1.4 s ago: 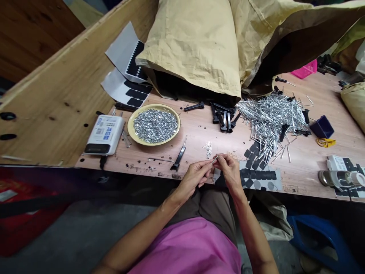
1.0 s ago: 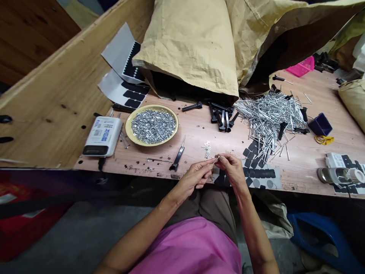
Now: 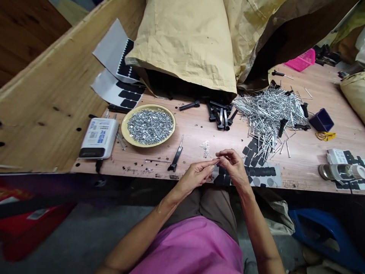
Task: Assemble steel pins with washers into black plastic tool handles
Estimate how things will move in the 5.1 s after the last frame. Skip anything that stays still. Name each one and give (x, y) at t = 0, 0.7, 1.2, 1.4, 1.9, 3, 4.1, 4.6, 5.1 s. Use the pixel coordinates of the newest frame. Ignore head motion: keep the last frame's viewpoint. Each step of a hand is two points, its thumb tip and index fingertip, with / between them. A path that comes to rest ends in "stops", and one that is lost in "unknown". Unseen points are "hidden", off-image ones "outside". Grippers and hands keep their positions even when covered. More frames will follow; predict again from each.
black plastic handle with steel pin: (210, 166) (212, 165) (224, 181) (240, 191) (214, 190) (260, 209) hidden hidden hidden
black plastic handle with steel pin: (176, 158) (176, 158) (176, 158) (176, 158) (176, 158) (183, 153) (198, 184) (202, 184) (202, 184)
left hand: (218, 166)/(221, 162) (220, 163)/(221, 162) (228, 175)/(225, 174) (217, 177)/(217, 168) (192, 160)/(192, 149) (183, 157)/(185, 147) (215, 165)/(215, 169) (218, 167)/(220, 164) (219, 168)/(220, 162)
right hand: (219, 158)/(221, 158) (220, 155)/(223, 155) (224, 183)/(222, 177) (238, 191)/(235, 187) (224, 196)/(221, 196) (261, 209)/(260, 207) (217, 157)/(221, 156) (221, 161)/(227, 159) (221, 167)/(220, 161)

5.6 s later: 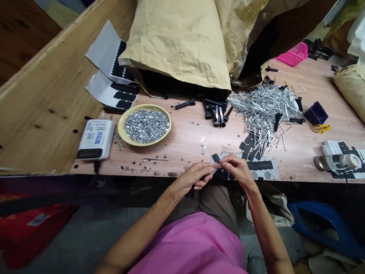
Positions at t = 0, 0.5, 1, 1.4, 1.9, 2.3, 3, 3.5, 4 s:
black plastic handle with steel pin: (201, 179) (205, 175) (205, 177) (205, 179) (207, 179) (215, 172) (219, 169) (216, 167) (217, 174)
left hand: (217, 169)/(223, 167) (219, 169)/(221, 168) (219, 166)/(223, 162) (218, 171)/(223, 167) (219, 171)/(223, 169) (222, 170)/(226, 167) (222, 168)/(228, 167) (221, 167)/(224, 169) (225, 163)/(222, 164)
right hand: (221, 162)/(218, 163) (221, 161)/(218, 166) (223, 160)/(217, 162) (222, 166)/(219, 166) (223, 165)/(220, 167) (225, 166)/(221, 162) (231, 162)/(225, 157) (227, 162)/(223, 157) (221, 169)/(222, 166)

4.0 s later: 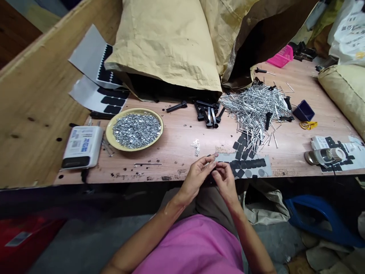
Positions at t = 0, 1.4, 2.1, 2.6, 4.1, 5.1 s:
black plastic handle with steel pin: (211, 174) (209, 188) (254, 205) hidden hidden hidden
bunch of black plastic handles: (208, 115) (208, 115) (208, 115) (208, 115) (195, 130) (183, 129)
left hand: (218, 162)/(216, 164) (186, 159)/(178, 151) (185, 159)/(187, 152) (191, 140)/(193, 135) (203, 129)/(203, 129) (201, 131)/(194, 132)
right hand: (215, 169)/(216, 166) (218, 189)/(213, 194) (250, 195)/(243, 198) (244, 156)/(241, 160) (203, 131)/(199, 131) (195, 107)/(196, 102)

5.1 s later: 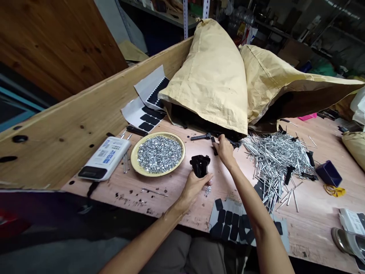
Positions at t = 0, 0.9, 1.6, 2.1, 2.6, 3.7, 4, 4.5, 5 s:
bunch of black plastic handles: (200, 166) (213, 190) (225, 195) (234, 218) (223, 203) (231, 194) (228, 194) (228, 188) (237, 200)
steel pin: hidden hidden (273, 193) (267, 209) hidden hidden hidden hidden hidden
left hand: (218, 174)/(210, 171) (230, 203)/(224, 196) (237, 209)/(232, 199) (251, 236)/(245, 222) (236, 216)/(229, 200) (241, 206)/(237, 195) (239, 205)/(235, 193) (235, 196)/(230, 191) (234, 204)/(231, 206)
right hand: (216, 143)/(218, 139) (264, 186)/(262, 186) (267, 196)/(270, 179) (258, 213)/(267, 195) (276, 209)/(272, 197) (258, 193)/(264, 186) (268, 183)/(266, 178) (264, 178)/(260, 177) (257, 201)/(246, 191)

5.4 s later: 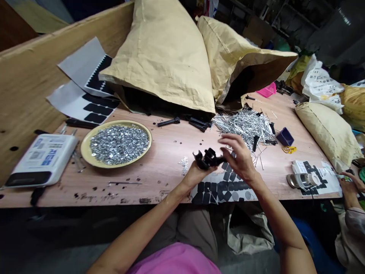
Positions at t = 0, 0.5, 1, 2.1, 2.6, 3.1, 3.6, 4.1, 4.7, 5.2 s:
bunch of black plastic handles: (208, 160) (194, 154) (191, 157) (206, 166) (205, 161) (205, 156) (201, 152) (198, 152) (211, 160) (214, 163)
left hand: (217, 165)/(215, 160) (206, 160)/(203, 155) (203, 163)/(201, 161) (215, 173)/(212, 167) (215, 169)/(214, 163) (211, 165)/(209, 164) (211, 160)/(209, 161) (207, 159)/(206, 158) (207, 167)/(210, 170) (213, 170)/(210, 174)
right hand: (224, 147)/(217, 143) (211, 199)/(209, 202) (204, 201)/(202, 205) (231, 147)/(229, 149) (230, 148)/(234, 142) (232, 143)/(229, 142) (222, 141)/(220, 142) (225, 147)/(221, 149) (224, 152)/(228, 146) (238, 161)/(240, 151)

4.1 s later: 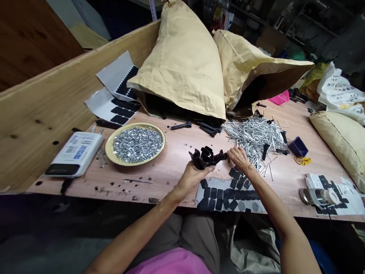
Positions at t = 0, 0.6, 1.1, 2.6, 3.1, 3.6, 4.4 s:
bunch of black plastic handles: (206, 158) (219, 168) (222, 174) (228, 160) (235, 162) (238, 161) (220, 156)
left hand: (214, 166)/(213, 165) (214, 174)/(217, 177) (220, 178)/(217, 182) (227, 159)/(225, 152) (217, 151)/(215, 152) (221, 158)/(210, 171) (224, 150)/(223, 158)
right hand: (232, 154)/(229, 156) (232, 161)/(237, 155) (247, 171)/(249, 161) (217, 162)/(217, 160) (225, 158)/(222, 156) (227, 159)/(225, 158) (212, 158)/(214, 163)

